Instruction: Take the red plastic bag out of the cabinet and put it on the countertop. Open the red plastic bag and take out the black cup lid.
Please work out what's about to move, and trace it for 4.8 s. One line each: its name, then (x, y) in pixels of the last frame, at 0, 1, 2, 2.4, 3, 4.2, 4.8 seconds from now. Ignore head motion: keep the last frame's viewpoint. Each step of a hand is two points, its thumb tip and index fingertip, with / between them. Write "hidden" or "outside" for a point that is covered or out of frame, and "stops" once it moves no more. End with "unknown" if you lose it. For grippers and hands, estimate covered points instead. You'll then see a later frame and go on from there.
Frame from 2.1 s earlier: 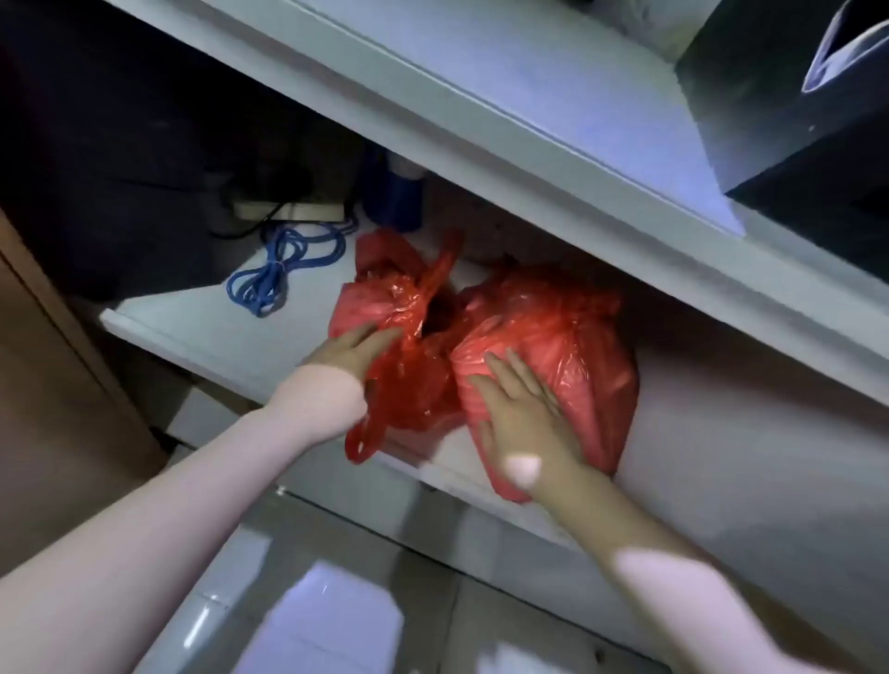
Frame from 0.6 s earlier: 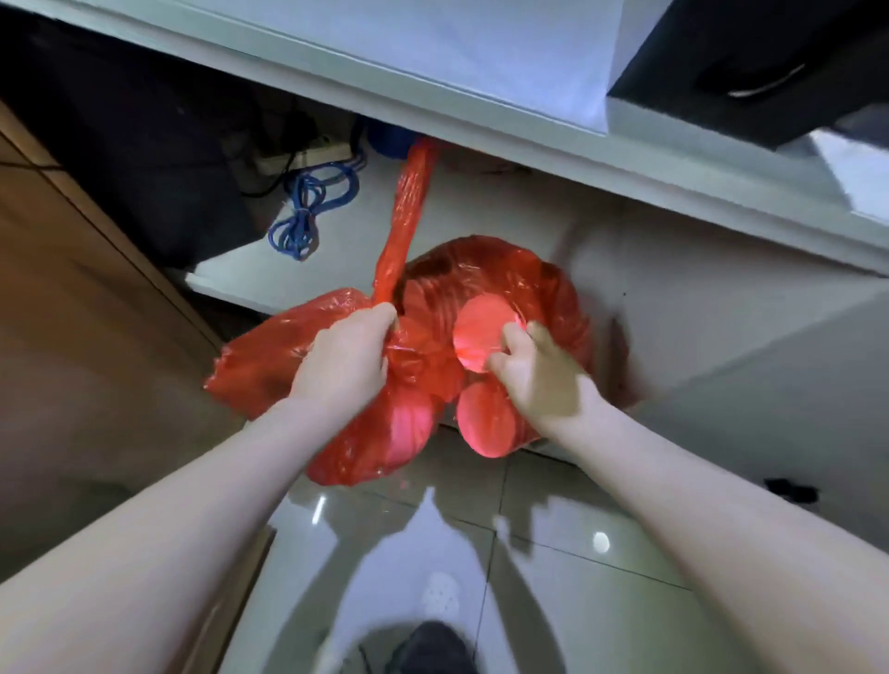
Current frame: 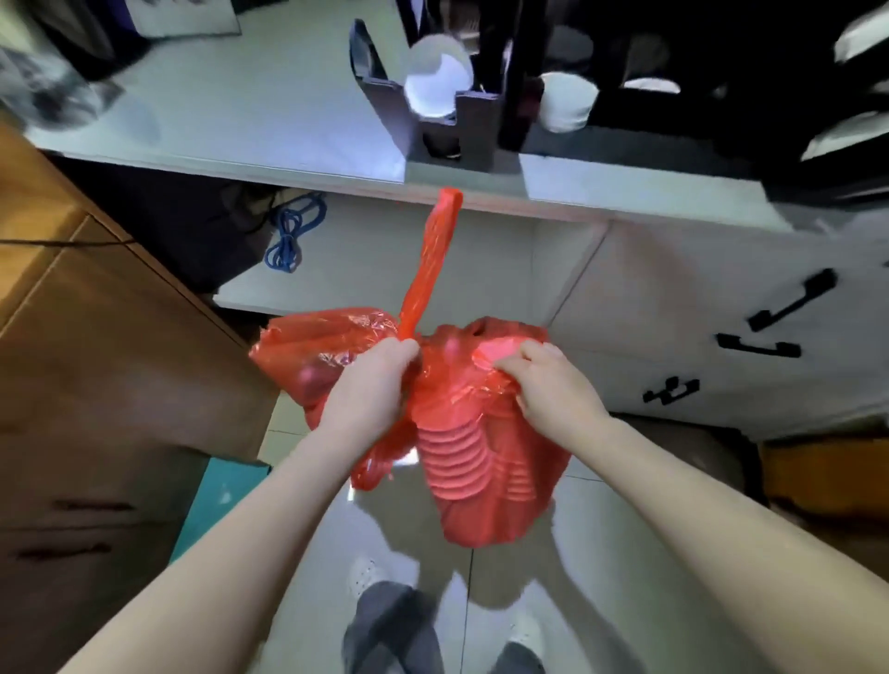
smaller red plastic bag: (347, 378) outside outside outside outside outside outside
larger red plastic bag of cups: (486, 431) outside outside outside outside outside outside

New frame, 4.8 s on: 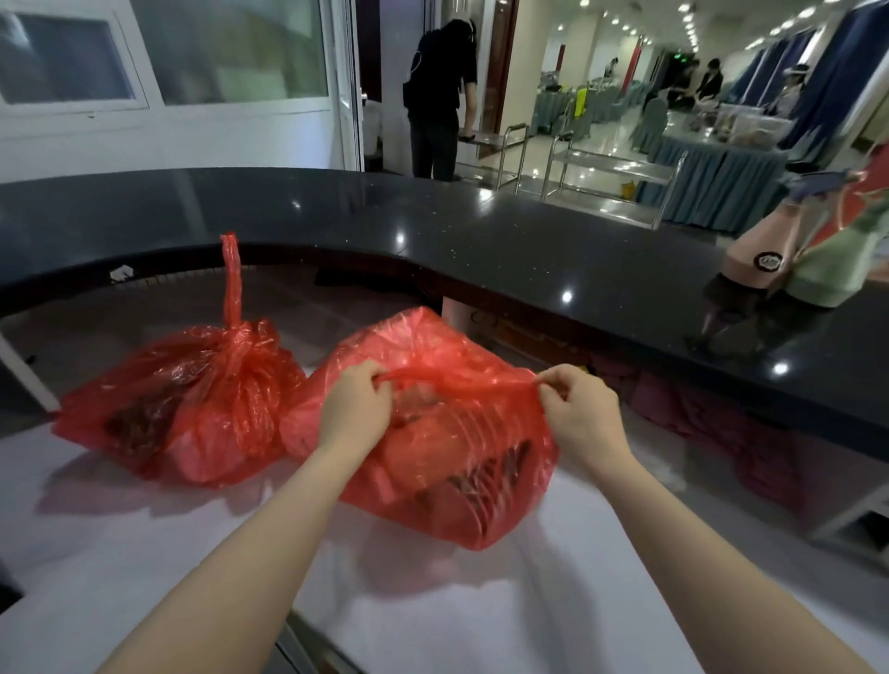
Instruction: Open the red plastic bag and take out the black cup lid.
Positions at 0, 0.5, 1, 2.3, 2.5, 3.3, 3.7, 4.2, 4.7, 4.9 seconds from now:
smaller red plastic bag: (187, 406) (187, 406) (187, 406) (190, 399) (195, 389) (178, 403) (160, 405) (169, 383) (169, 389) (169, 392)
larger red plastic bag of cups: (431, 424) (424, 435) (433, 438) (431, 403) stops
left hand: (381, 378)/(389, 372) (367, 376)/(392, 366) (292, 386)/(280, 328) (154, 358)/(160, 350) (125, 353)/(138, 343) (199, 365)/(207, 347) (141, 354)/(162, 336) (55, 401)/(72, 382) (59, 390)/(40, 376) (27, 405)/outside
right hand: (541, 382)/(527, 382) (478, 407)/(456, 376) (368, 358)/(354, 347) (284, 329)/(273, 325) (307, 315)/(291, 307) (248, 322)/(238, 312) (215, 353)/(209, 349) (289, 300)/(280, 273) (293, 328)/(270, 322) (315, 322)/(300, 309)

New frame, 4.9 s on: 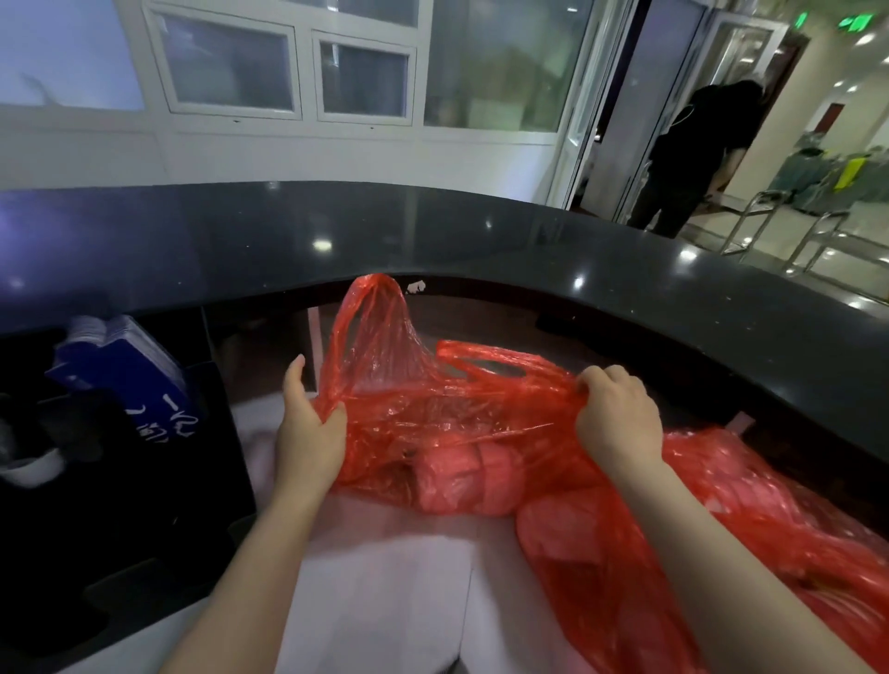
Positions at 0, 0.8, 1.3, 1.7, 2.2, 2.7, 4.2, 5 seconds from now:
smaller red plastic bag: (447, 431) (444, 439) (479, 453) (478, 465) (449, 471) (441, 445) (430, 439) (430, 439)
stack of black cup lids: hidden hidden hidden hidden (409, 462) (444, 417) (444, 414) (436, 409)
left hand: (339, 399)/(302, 352) (343, 449)/(313, 374) (354, 387)/(362, 343) (453, 441)/(482, 435) (398, 532)/(405, 429) (411, 462)/(409, 393) (447, 408)/(397, 376) (434, 420)/(407, 386)
right hand: (596, 402)/(579, 380) (507, 440)/(530, 445) (565, 445)/(572, 433) (557, 413)/(601, 460) (555, 454)/(527, 439) (546, 424)/(508, 387) (468, 444)/(480, 402) (461, 428)/(451, 403)

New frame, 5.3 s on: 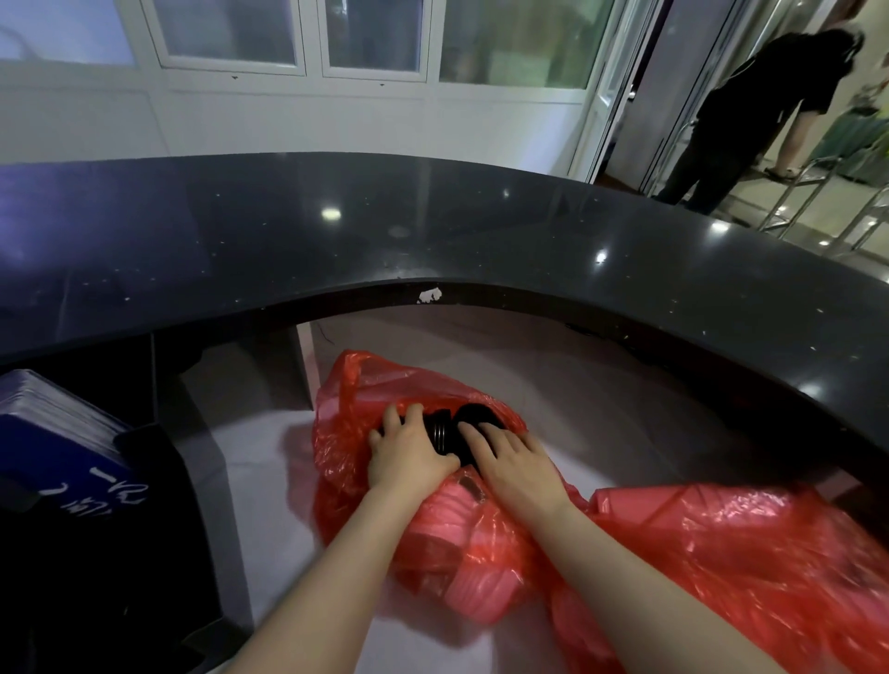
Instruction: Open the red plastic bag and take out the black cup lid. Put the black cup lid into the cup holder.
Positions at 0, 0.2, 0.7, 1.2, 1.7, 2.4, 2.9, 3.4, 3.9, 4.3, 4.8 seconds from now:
stack of black cup lids: (453, 431) (448, 428) (446, 414) (450, 429) (469, 394) (484, 394) (482, 465) (434, 644) outside outside hidden
left hand: (453, 455)/(418, 404) (440, 450)/(408, 402) (439, 442)/(403, 400) (426, 472)/(406, 402) (438, 408)/(418, 352) (460, 413)/(444, 365) (456, 509)/(443, 422) outside/(405, 583) outside outside unknown
right hand: (475, 465)/(474, 442) (460, 460)/(477, 405) (447, 438)/(479, 380) (466, 443)/(491, 399) (492, 404)/(514, 371) (490, 427)/(533, 360) (525, 465)/(531, 413) (491, 610)/(484, 523) outside outside unknown

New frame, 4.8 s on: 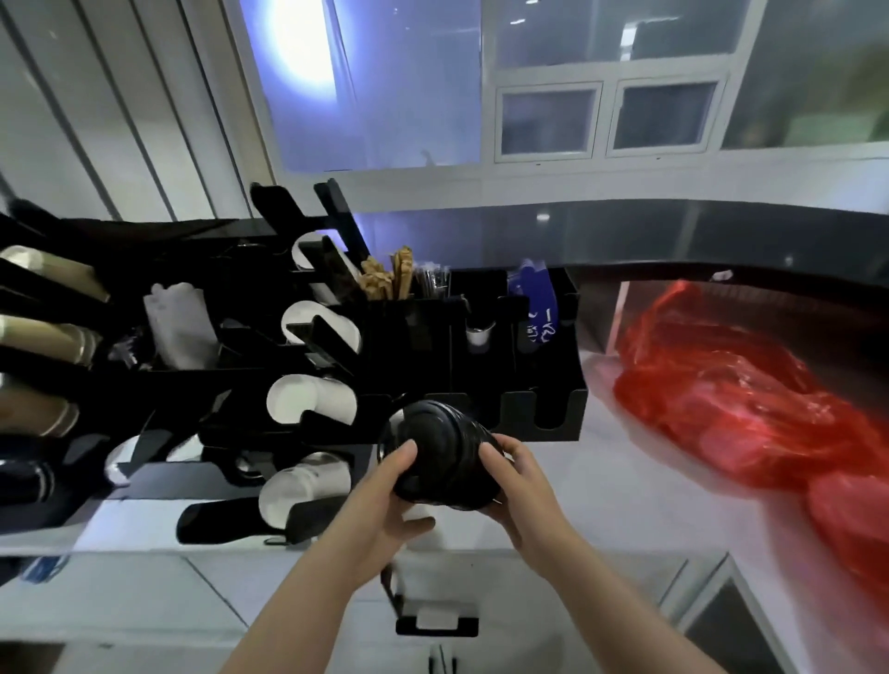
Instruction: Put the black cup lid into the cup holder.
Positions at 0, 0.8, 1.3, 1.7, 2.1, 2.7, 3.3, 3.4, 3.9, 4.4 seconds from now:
stack of black cup lids: (440, 456) (489, 344) (527, 324) (538, 330) (553, 335) (555, 338) (545, 344) (546, 346) (543, 339) (547, 350)
left hand: (420, 448)/(440, 439) (479, 330)/(483, 331) (526, 298)/(523, 292) (539, 305)/(535, 297) (558, 306)/(548, 301) (557, 308)/(548, 307) (540, 309)/(536, 313) (542, 312)/(537, 314) (539, 310)/(536, 312) (545, 319)/(527, 330)
right hand: (477, 451)/(475, 439) (522, 337)/(517, 329) (563, 342)/(546, 321) (571, 348)/(554, 330) (582, 356)/(560, 335) (580, 350)/(572, 345) (575, 359)/(562, 353) (570, 365)/(562, 353) (553, 372)/(552, 346) (558, 381)/(562, 353)

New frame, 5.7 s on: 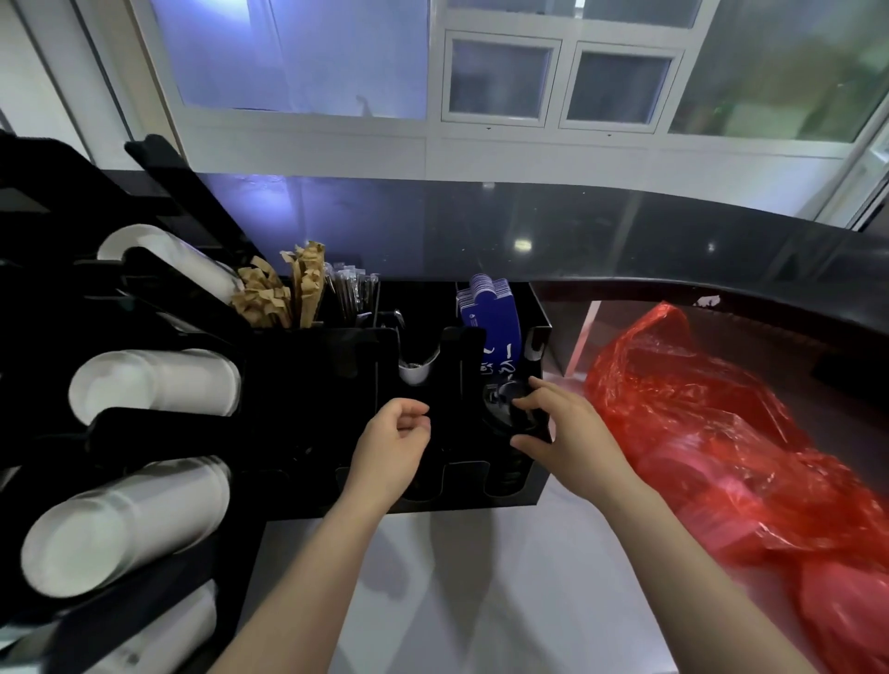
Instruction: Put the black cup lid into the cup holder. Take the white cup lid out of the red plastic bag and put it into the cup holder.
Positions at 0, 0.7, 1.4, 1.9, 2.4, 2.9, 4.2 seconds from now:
smaller red plastic bag: (706, 445) (706, 445) (706, 445) (710, 440) (700, 449) (711, 447) (685, 459)
left hand: (427, 418)/(431, 405) (440, 451)/(455, 432) (652, 441)/(672, 423) (670, 465)/(663, 402) (660, 479)/(679, 468) (681, 488)/(710, 495) (671, 446)/(703, 421)
right hand: (514, 438)/(515, 397) (568, 476)/(566, 445) (773, 438)/(766, 420) (734, 489)/(702, 468) (746, 493)/(738, 435) (762, 498)/(733, 508) (738, 535)/(712, 474)

